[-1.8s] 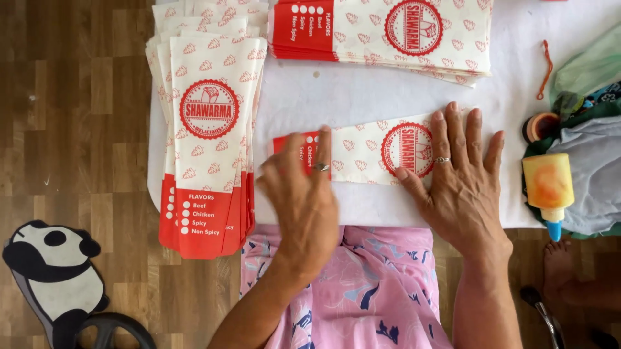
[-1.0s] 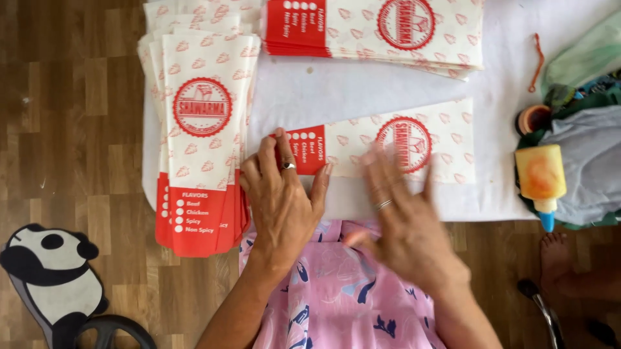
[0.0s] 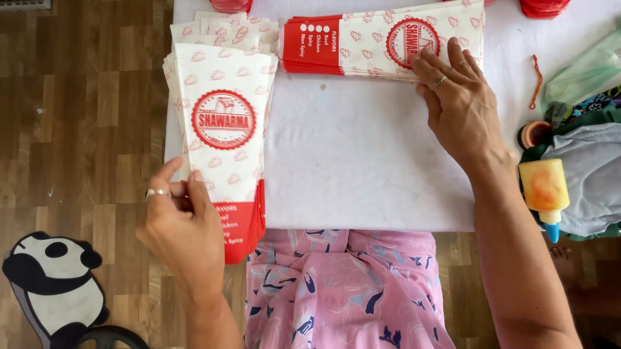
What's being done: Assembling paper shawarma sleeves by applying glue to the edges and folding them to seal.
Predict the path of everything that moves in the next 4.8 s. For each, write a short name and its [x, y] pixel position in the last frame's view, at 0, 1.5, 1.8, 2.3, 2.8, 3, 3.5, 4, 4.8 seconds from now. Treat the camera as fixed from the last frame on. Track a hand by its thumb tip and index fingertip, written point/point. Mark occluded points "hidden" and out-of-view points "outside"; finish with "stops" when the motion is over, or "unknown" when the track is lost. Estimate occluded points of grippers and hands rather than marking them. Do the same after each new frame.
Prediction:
yellow glue bottle with blue tip: [545, 192] [613, 208] [587, 207] [520, 198] [519, 198] [440, 189] [363, 173] [534, 196] [532, 187]
red and white paper shawarma sleeve: [383, 43] [399, 159] [399, 162] [401, 163] [401, 164] [397, 162] [392, 158] [378, 155] [376, 154]
left hand: [195, 178]/[182, 162] [359, 178]/[348, 174] [355, 175]/[347, 178] [353, 158]/[347, 160] [353, 155]/[345, 156] [348, 152]/[343, 156] [340, 146]/[340, 149] [330, 184]/[334, 172] [334, 181]/[325, 191]
right hand: [420, 83]/[413, 58] outside [605, 217]/[618, 200] [519, 207]/[560, 220] [517, 204]/[555, 218] [437, 202]/[462, 187] [361, 185]/[381, 164] [540, 189]/[562, 163] [451, 183]/[449, 182]

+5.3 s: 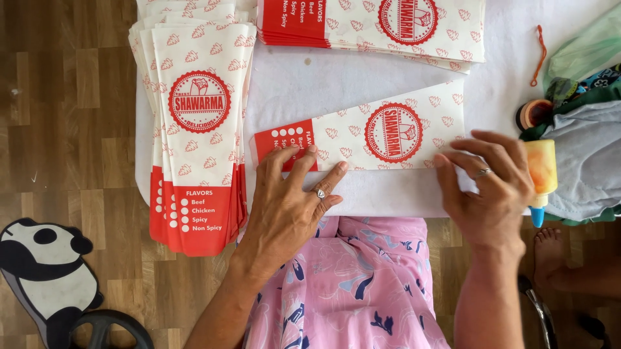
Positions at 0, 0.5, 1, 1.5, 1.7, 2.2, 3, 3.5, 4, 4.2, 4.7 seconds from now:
yellow glue bottle with blue tip: [540, 173] [540, 173] [540, 173] [540, 173] [540, 173] [540, 173] [540, 173] [540, 173] [576, 174] [606, 189] [575, 190]
red and white paper shawarma sleeve: [362, 137] [359, 139] [360, 138] [361, 136] [358, 137] [359, 141] [201, 142] [184, 135] stops
red and white paper shawarma sleeve: [375, 16] [375, 16] [375, 16] [375, 16] [375, 16] [375, 16] [367, 16] [373, 128] [376, 144] [376, 138] [378, 145]
left hand: [339, 196]/[347, 165] [338, 197]/[341, 167] [338, 191]/[339, 167] [352, 155]/[315, 114] [343, 165]/[275, 127] [344, 172]/[299, 122] [171, 175]/[148, 146] [311, 169]/[319, 143] [341, 178]/[341, 158] [328, 166]/[327, 165] [345, 155]/[331, 159]
right hand: [442, 154]/[444, 155] [463, 162]/[466, 151] [391, 167]/[423, 92] [387, 168]/[422, 92] [387, 168]/[426, 90] [409, 226]/[456, 156] [419, 64]/[411, 26] [482, 170]/[484, 147] [566, 181]/[582, 168] [616, 200]/[617, 173] [577, 194]/[612, 182]

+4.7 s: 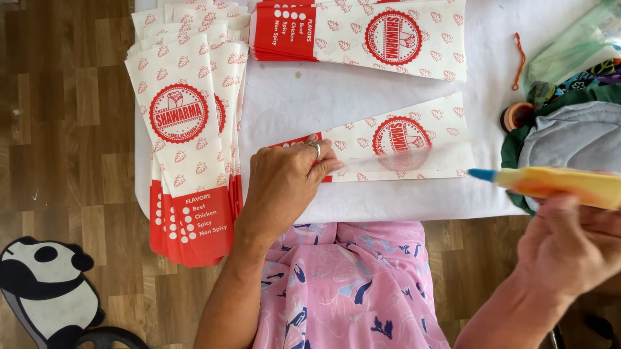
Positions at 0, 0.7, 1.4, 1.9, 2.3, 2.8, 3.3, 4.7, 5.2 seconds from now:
yellow glue bottle with blue tip: [553, 184] [536, 179] [335, 179] [519, 171] stops
red and white paper shawarma sleeve: [369, 149] [370, 151] [363, 149] [361, 156] [365, 155] [366, 154] [367, 153] [361, 156] [365, 162]
left hand: [338, 160]/[324, 164] [330, 147]/[317, 151] [317, 134]/[314, 145] [330, 181]/[334, 166] [329, 186]/[330, 174] [320, 185]/[323, 180] [339, 209]/[347, 183] [365, 217]/[333, 145] [370, 230]/[337, 161]
right hand: [564, 191]/[597, 177] [546, 178]/[574, 178] [339, 188]/[360, 171] [553, 158]/[556, 134] [527, 160]/[537, 154] [448, 184]/[445, 179] [445, 186]/[445, 180] [371, 217]/[412, 123] [443, 230]/[490, 154]

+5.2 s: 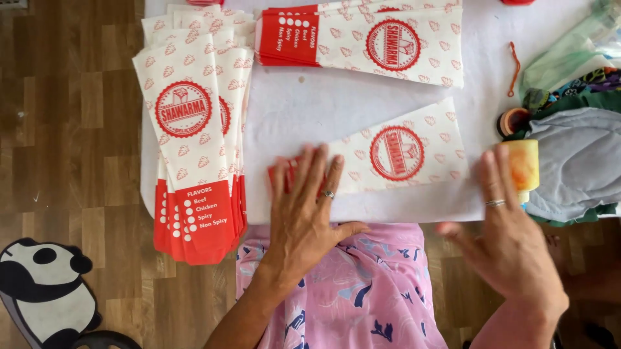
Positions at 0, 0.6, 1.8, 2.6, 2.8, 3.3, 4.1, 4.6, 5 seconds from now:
yellow glue bottle with blue tip: [522, 170] [522, 170] [577, 182] [480, 176] [522, 178] [445, 173] [465, 166] [494, 161] [494, 161]
red and white paper shawarma sleeve: [367, 160] [201, 146] stops
red and white paper shawarma sleeve: [363, 43] [358, 43] [368, 146] [370, 150] [370, 150] [370, 151] [365, 151] [370, 157] [368, 156]
left hand: [370, 227]/[340, 159] [179, 184]/[145, 166] [332, 167]/[327, 172] [336, 149]/[323, 155] [335, 147]/[321, 154] [334, 143]/[321, 150] [331, 164]/[323, 165] [326, 184]/[329, 176] [322, 184]/[326, 177]
right hand: [441, 227]/[486, 154] [394, 89]/[394, 47] [599, 202]/[594, 183] [484, 181]/[505, 182] [531, 178]/[554, 186] [452, 182]/[472, 181] [507, 157]/[518, 140] [475, 178]/[468, 178] [441, 185]/[436, 180]

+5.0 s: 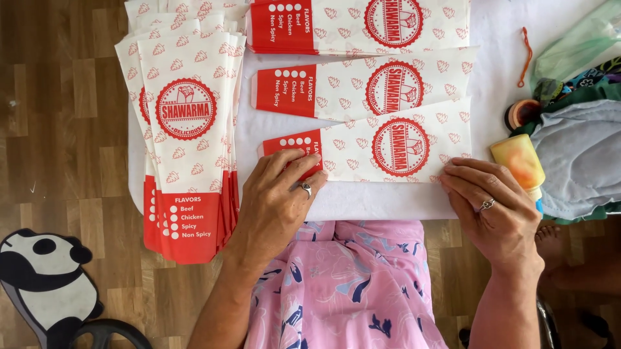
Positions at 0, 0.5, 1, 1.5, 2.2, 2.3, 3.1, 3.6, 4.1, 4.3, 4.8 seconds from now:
red and white paper shawarma sleeve: [369, 150] [370, 150] [366, 150] [366, 150] [364, 152] [364, 154] [354, 151] [359, 176] stops
left hand: [319, 181]/[323, 174] [324, 191]/[328, 176] [325, 196]/[329, 177] [360, 161]/[362, 136] [281, 178]/[263, 132] [317, 169]/[314, 128] [327, 187]/[334, 158] [353, 223]/[344, 197] [336, 215]/[342, 201] [338, 214]/[342, 205] [340, 217]/[342, 208]
right hand: [447, 182]/[442, 177] [432, 195]/[433, 176] [369, 171]/[372, 151] [381, 185]/[415, 104] [378, 193]/[418, 105] [375, 194]/[414, 104] [357, 256]/[389, 161] [521, 175]/[518, 138] [431, 207]/[430, 200] [433, 212]/[428, 207] [430, 210]/[432, 213]

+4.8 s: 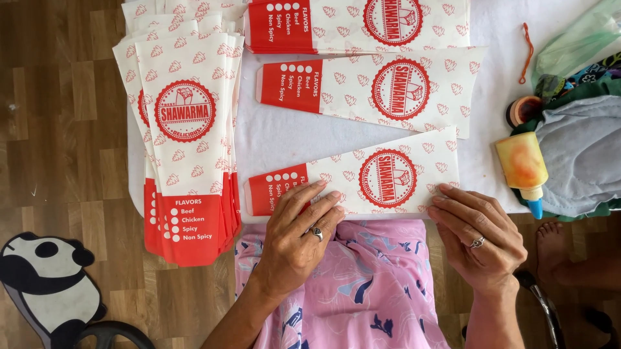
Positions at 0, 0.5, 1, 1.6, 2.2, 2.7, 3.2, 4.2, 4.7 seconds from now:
yellow glue bottle with blue tip: [522, 167] [522, 167] [522, 167] [522, 167] [522, 167] [522, 167] [522, 167] [566, 173] [458, 151]
red and white paper shawarma sleeve: [356, 182] [359, 181] [358, 181] [357, 180] [355, 184] [180, 161] [169, 160] stops
red and white paper shawarma sleeve: [369, 88] [369, 88] [369, 88] [369, 88] [369, 88] [368, 86] [375, 88] [365, 131] [367, 131]
left hand: [340, 219]/[342, 210] [332, 227]/[365, 210] [335, 226]/[365, 211] [361, 197]/[344, 146] [355, 216]/[356, 181] [149, 178]/[127, 181] [256, 156]/[253, 148] [340, 166]/[343, 147] [329, 129]/[322, 135]
right hand: [430, 211]/[431, 213] [414, 232]/[420, 217] [369, 194]/[373, 155] [386, 212]/[415, 133] [495, 203]/[492, 157] [416, 128]/[412, 107] [428, 143]/[427, 132] [590, 175]/[583, 159] [448, 155]/[481, 144]

